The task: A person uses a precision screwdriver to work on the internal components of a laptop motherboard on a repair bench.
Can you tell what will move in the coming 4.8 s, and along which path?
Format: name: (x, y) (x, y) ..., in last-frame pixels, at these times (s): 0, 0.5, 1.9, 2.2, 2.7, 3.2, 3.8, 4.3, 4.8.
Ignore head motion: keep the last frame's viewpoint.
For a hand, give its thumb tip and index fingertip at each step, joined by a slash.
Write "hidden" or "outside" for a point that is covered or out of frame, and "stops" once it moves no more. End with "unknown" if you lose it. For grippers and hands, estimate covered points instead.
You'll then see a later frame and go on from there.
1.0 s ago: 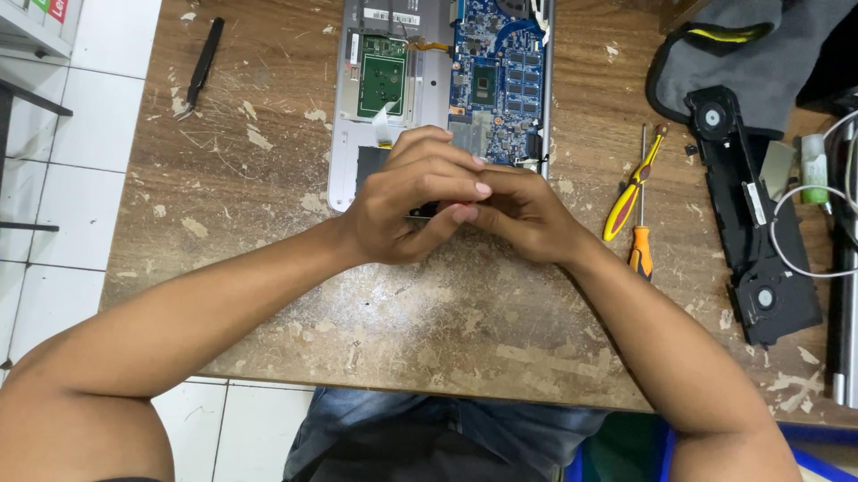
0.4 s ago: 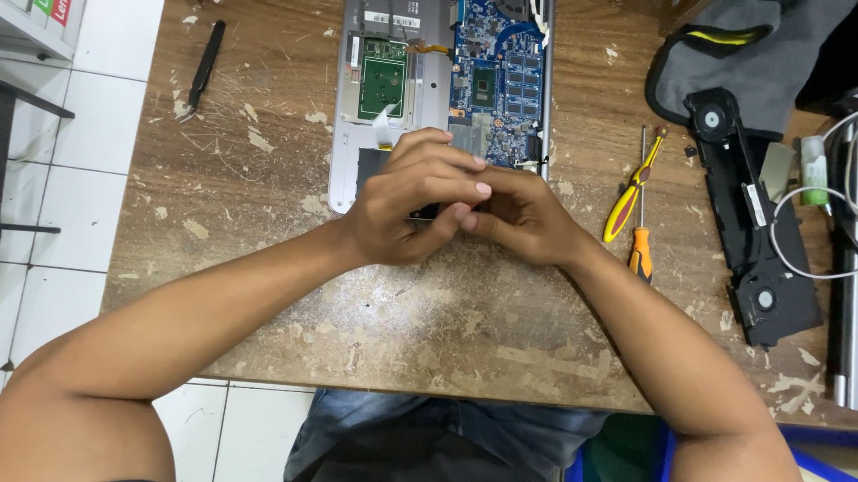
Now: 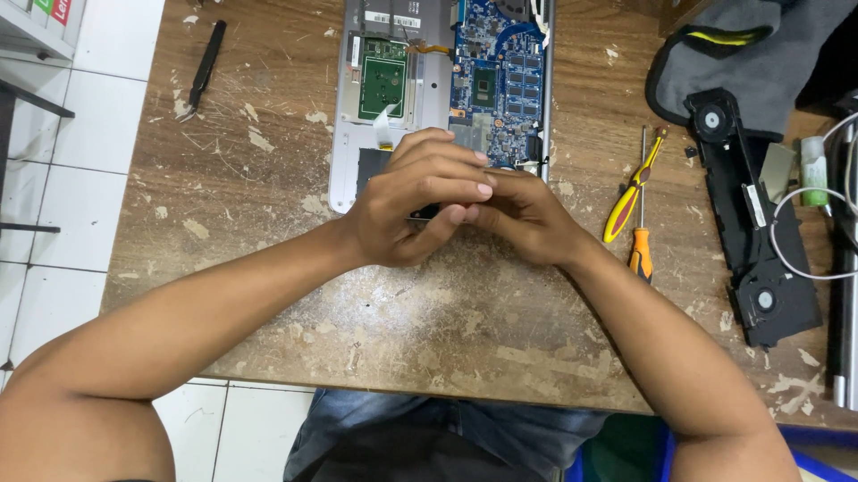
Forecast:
red precision screwdriver: hidden hidden hidden hidden hidden (465, 197) (466, 250) (477, 204) (481, 192)
opened silver laptop with blue motherboard: (442, 96) (442, 96) (442, 96) (442, 96) (442, 96) (442, 96) (429, 119) stops
left hand: (471, 210)/(493, 193) (479, 215)/(492, 194) (473, 206)/(490, 191) (479, 211)/(486, 192) (479, 208)/(485, 189) (480, 221)/(517, 169) (494, 266)/(523, 197) (443, 235)/(459, 186) (437, 228)/(431, 222)
right hand: (464, 205)/(448, 204) (466, 209)/(453, 207) (465, 216)/(453, 211) (461, 212)/(460, 203) (460, 216)/(457, 209) (466, 221)/(448, 201) (462, 262)/(455, 247) (466, 225)/(462, 208) (470, 217)/(467, 200)

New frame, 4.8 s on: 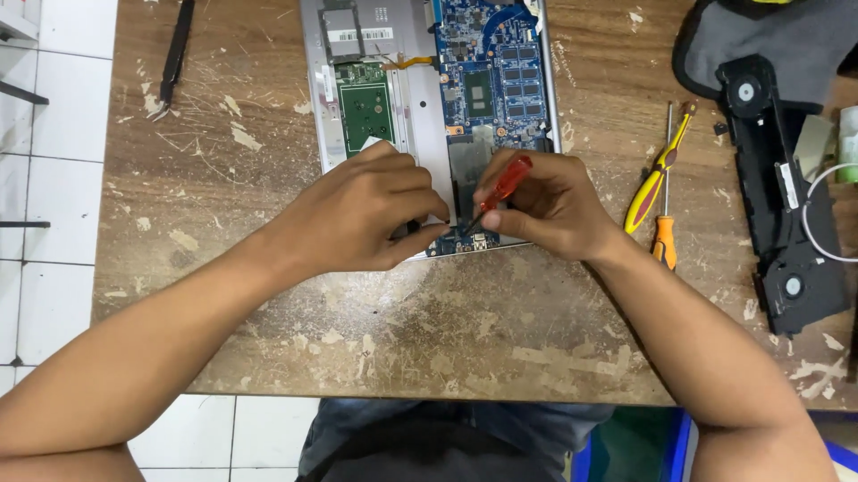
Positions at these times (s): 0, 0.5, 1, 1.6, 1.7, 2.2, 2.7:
red precision screwdriver: (497, 191) (502, 190) (496, 169) (504, 173) (505, 175) (523, 182) (532, 197)
left hand: (449, 232)/(443, 226) (439, 223)/(433, 207) (414, 152)/(401, 144) (441, 183)/(433, 159) (460, 219)/(453, 160) (460, 257)/(473, 182) (439, 248)/(467, 213)
right hand: (485, 219)/(482, 202) (479, 209)/(482, 190) (491, 181)/(474, 165) (492, 185)/(470, 167) (489, 185)/(470, 168) (499, 189)/(482, 193) (507, 202)/(500, 209)

